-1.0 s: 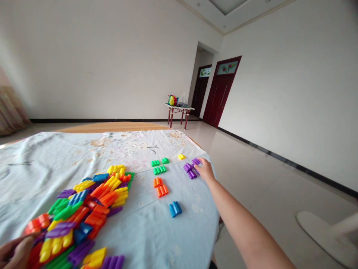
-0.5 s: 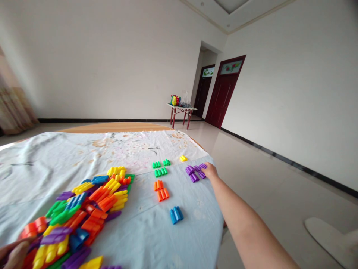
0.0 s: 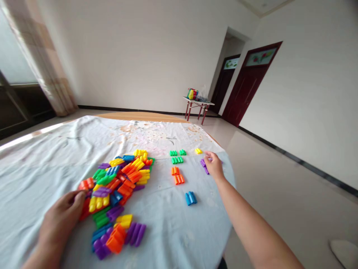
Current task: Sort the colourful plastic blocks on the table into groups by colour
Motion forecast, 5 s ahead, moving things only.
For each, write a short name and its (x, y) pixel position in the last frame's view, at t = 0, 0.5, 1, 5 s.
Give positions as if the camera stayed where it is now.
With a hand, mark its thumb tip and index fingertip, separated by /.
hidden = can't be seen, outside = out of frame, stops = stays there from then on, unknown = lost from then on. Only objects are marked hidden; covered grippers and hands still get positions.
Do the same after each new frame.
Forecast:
yellow plastic block: (124, 221) (124, 221) (123, 225) (194, 149)
left hand: (83, 194)/(84, 195) (83, 195)/(86, 195) (84, 195)/(88, 195) (76, 192)/(77, 195)
right hand: (205, 157)/(204, 153) (136, 223)/(135, 213) (121, 239)/(116, 225) (185, 154)/(182, 152)

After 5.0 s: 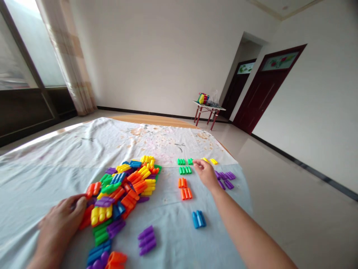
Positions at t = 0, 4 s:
right hand: (195, 164)/(192, 162) (186, 157)/(185, 154)

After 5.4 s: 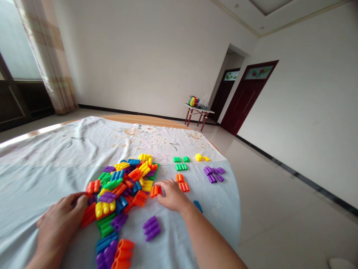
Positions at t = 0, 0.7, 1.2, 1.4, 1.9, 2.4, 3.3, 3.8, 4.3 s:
orange plastic block: (156, 191) (187, 170) (189, 173) (185, 172) (180, 175) (180, 176) (180, 177) stops
orange plastic block: (184, 187) (184, 187) (184, 187) (184, 187) (184, 187) (184, 187) (193, 178) hidden hidden
right hand: (158, 196)/(153, 186) (188, 176)/(185, 165) (192, 178)/(187, 169) (187, 177)/(184, 167) (181, 181)/(176, 169) (181, 182)/(175, 171) (189, 182)/(191, 171) (181, 185)/(175, 174) (184, 180)/(179, 167)

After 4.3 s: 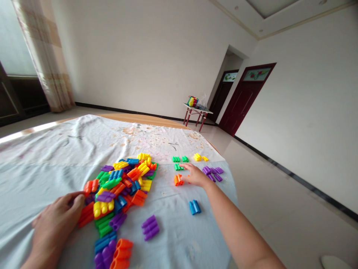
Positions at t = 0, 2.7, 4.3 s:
purple plastic block: (150, 227) (150, 227) (157, 201)
right hand: (182, 179)/(178, 167) (156, 208)/(150, 204) (153, 211)/(151, 201)

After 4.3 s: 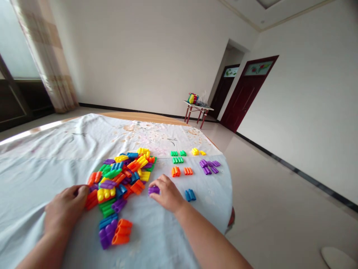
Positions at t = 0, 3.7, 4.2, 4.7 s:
purple plastic block: (154, 191) (220, 166) stops
right hand: (150, 199)/(148, 190) (219, 168)/(220, 163) (221, 168)/(220, 165) (167, 173)/(164, 171)

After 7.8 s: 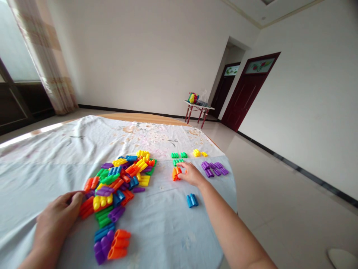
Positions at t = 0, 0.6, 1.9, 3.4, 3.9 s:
orange plastic block: (119, 244) (119, 244) (150, 202) (192, 169) (191, 171)
right hand: (180, 176)/(176, 165) (124, 239)/(125, 212) (144, 212)/(142, 194) (196, 173)/(189, 164) (194, 177)/(188, 168)

